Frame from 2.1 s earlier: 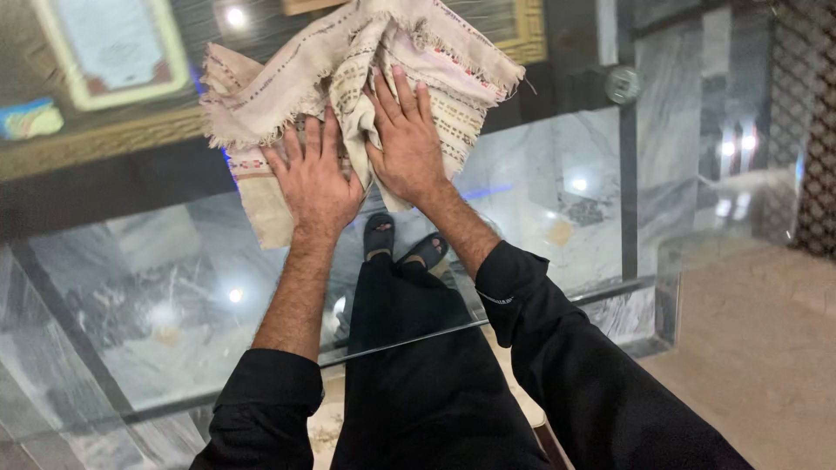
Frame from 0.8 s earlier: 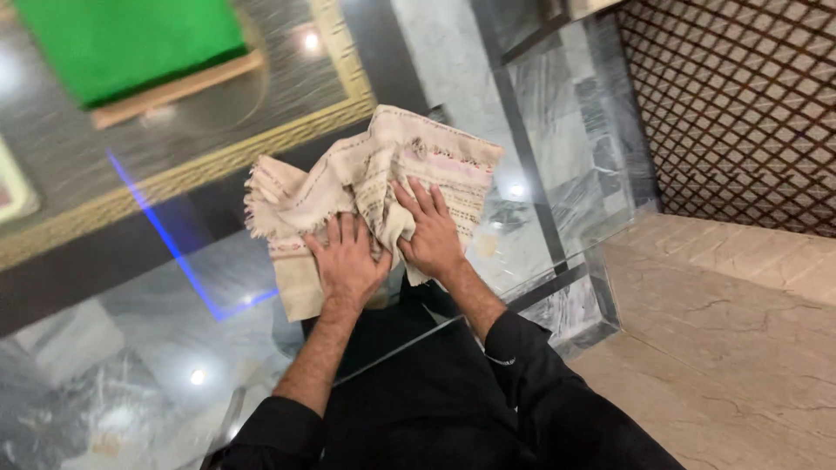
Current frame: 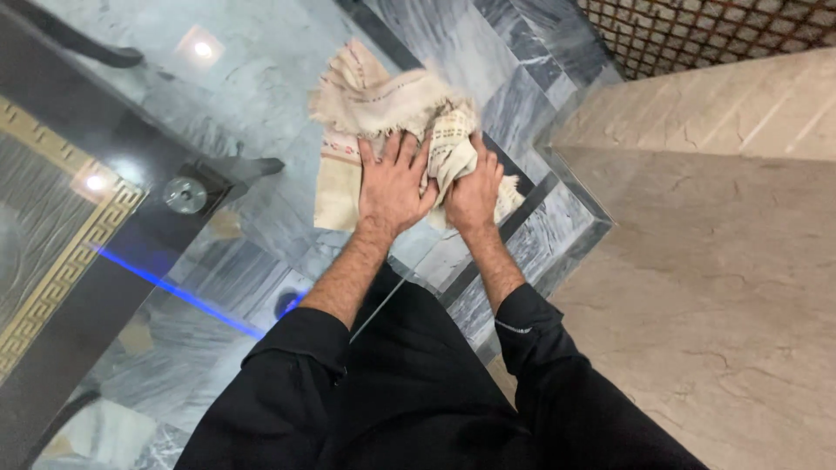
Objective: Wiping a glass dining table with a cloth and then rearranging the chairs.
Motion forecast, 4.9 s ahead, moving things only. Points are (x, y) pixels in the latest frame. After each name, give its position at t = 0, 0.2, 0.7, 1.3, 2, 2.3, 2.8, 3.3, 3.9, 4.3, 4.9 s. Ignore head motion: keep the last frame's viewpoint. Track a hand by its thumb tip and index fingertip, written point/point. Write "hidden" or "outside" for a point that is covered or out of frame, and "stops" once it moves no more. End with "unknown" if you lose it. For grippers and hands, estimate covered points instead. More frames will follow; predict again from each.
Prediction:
cream patterned cloth: (398, 137) (421, 160) (368, 236) (254, 371) (96, 434) (57, 323) (277, 260) (365, 171) (292, 29) (366, 93) (456, 182)
left hand: (434, 183)/(426, 132) (451, 210)/(459, 163) (385, 291)/(391, 254) (257, 421)/(239, 395) (130, 432)/(87, 441) (108, 338)/(43, 331) (315, 297)/(283, 261) (391, 220)/(362, 179) (338, 46)/(292, 3) (416, 114)/(383, 77) (467, 208)/(459, 194)
right hand: (444, 169)/(460, 140) (449, 199)/(459, 177) (388, 274)/(390, 253) (293, 397)/(305, 378) (173, 419)/(158, 403) (131, 294)/(112, 261) (320, 288)/(311, 257) (405, 200)/(417, 157) (344, 44)/(328, 11) (425, 115)/(408, 95) (498, 193)/(500, 190)

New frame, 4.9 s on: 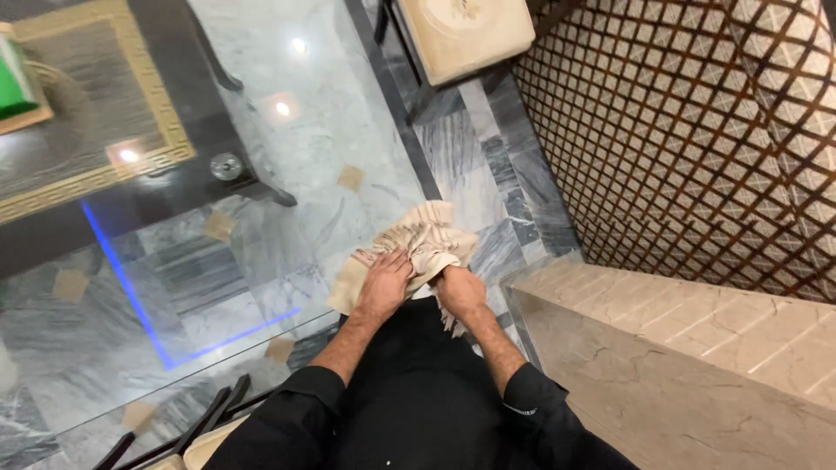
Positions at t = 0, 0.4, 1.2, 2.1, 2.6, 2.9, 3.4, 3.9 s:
cream patterned cloth: (411, 255) (412, 243) (540, 184) (522, 89) (445, 21) outside (329, 30) (314, 52)
left hand: (411, 275)/(410, 264) (396, 261)/(393, 249) (546, 215)/(516, 194) (537, 118)/(502, 113) (444, 59)/(404, 39) (373, 52)/(325, 32) (355, 81)/(319, 73) (356, 68)/(320, 73)
right hand: (439, 277)/(442, 277) (435, 262)/(437, 254) (547, 198)/(542, 180) (537, 150)/(519, 119) (486, 85)/(461, 40) (442, 39)/(405, 5) (382, 16)/(342, 6) (356, 69)/(318, 68)

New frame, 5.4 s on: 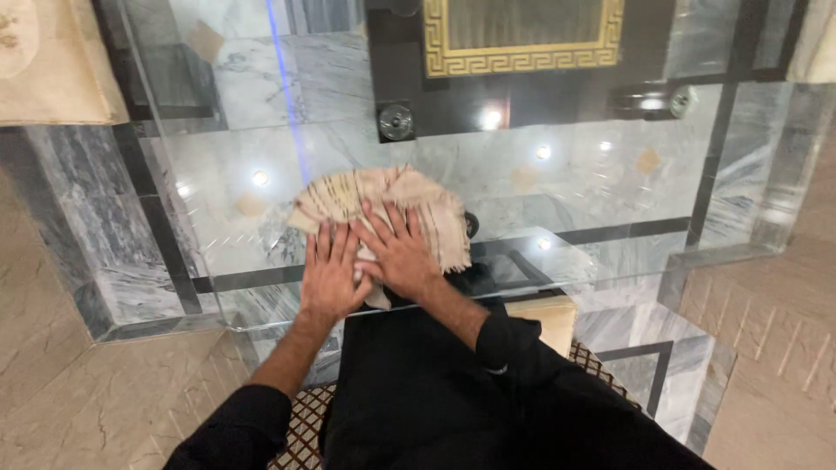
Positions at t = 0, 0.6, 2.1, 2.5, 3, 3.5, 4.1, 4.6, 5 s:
cream patterned cloth: (383, 219) (577, 226) (363, 76) (413, 54) (596, 58) (774, 154) (800, 179) (802, 191) (762, 241)
left hand: (370, 273)/(353, 226) (548, 270)/(558, 221) (393, 150)/(335, 98) (436, 132)/(385, 69) (582, 130)/(577, 57) (722, 201)/(765, 142) (764, 219)/(807, 178) (766, 229)/(819, 192) (716, 268)/(768, 247)
right hand: (358, 267)/(357, 220) (539, 256)/(562, 217) (355, 148)/(332, 85) (396, 123)/(388, 62) (563, 112)/(581, 52) (723, 176)/(764, 142) (779, 193)/(816, 177) (771, 210)/(830, 190) (729, 255)/(769, 256)

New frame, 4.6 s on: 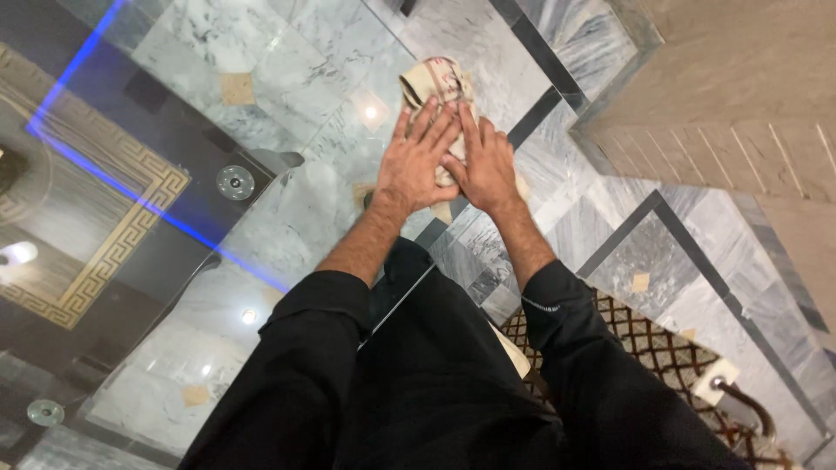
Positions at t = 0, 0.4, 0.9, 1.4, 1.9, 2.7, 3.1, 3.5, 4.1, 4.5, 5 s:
cream patterned cloth: (444, 124) (472, 187) (389, 281) (291, 384) (217, 406) (297, 225) (433, 215) (458, 167) (446, 161) (408, 133) outside
left hand: (453, 181)/(459, 113) (459, 240)/(479, 188) (379, 319)/(396, 284) (294, 427)/(299, 379) (229, 444)/(201, 406) (320, 276)/(283, 221) (442, 270)/(424, 212) (473, 215)/(445, 166) (475, 202)/(442, 159) (450, 168)/(405, 132) (332, 30)/outside
right hand: (442, 159)/(465, 103) (458, 220)/(495, 189) (380, 306)/(417, 286) (290, 424)/(322, 374) (234, 417)/(213, 392) (315, 249)/(304, 206) (443, 236)/(445, 198) (464, 192)/(458, 150) (465, 184)/(451, 141) (435, 146)/(410, 107) (309, 13)/outside

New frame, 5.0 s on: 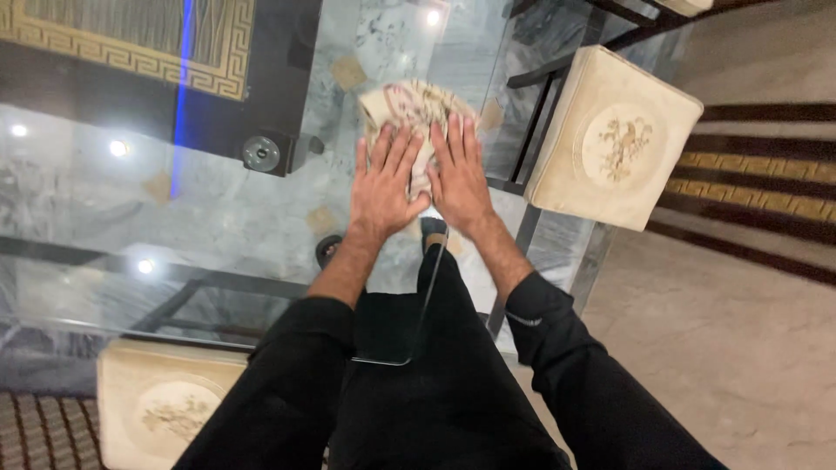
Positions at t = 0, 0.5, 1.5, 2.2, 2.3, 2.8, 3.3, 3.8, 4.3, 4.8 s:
cream patterned cloth: (418, 131) (454, 39) (234, 238) (216, 62) (222, 26) outside outside outside stops
left hand: (426, 190)/(418, 132) (468, 88)/(455, 20) (274, 254)/(215, 259) (262, 91)/(190, 76) (268, 51)/(194, 32) outside outside outside outside outside
right hand: (428, 168)/(435, 124) (469, 63)/(475, 12) (249, 260)/(197, 243) (239, 82)/(184, 49) (245, 42)/(188, 5) outside outside outside outside outside

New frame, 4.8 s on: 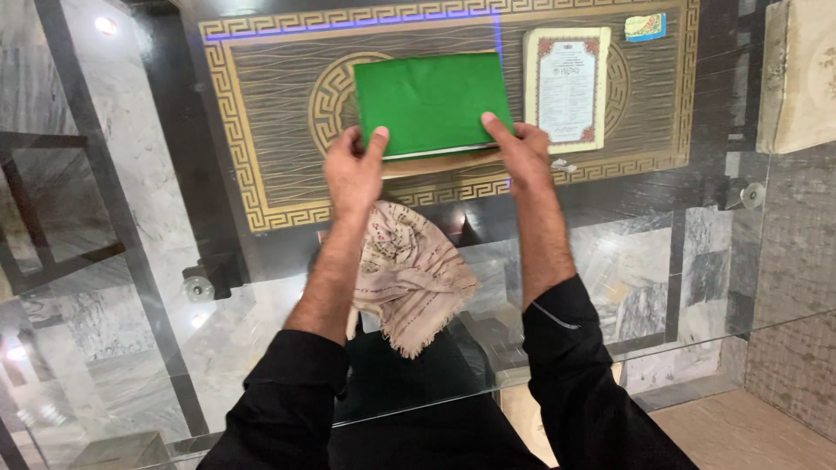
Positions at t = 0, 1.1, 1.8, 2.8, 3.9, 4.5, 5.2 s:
cream patterned cloth: (402, 274) (392, 275) (413, 151) (324, 215) (234, 104) (238, 260) (232, 93)
green book stacked on a tan book: (432, 107) (571, 102) stops
left hand: (382, 130)/(370, 131) (459, 212)/(460, 202) (429, 165)/(436, 116) (332, 227)/(314, 188) unknown
right hand: (487, 118)/(497, 128) (512, 202)/(519, 188) (416, 185)/(438, 140) (334, 242)/(327, 197) (210, 110)/(201, 55) (218, 289)/(199, 248) (225, 119)/(207, 61)

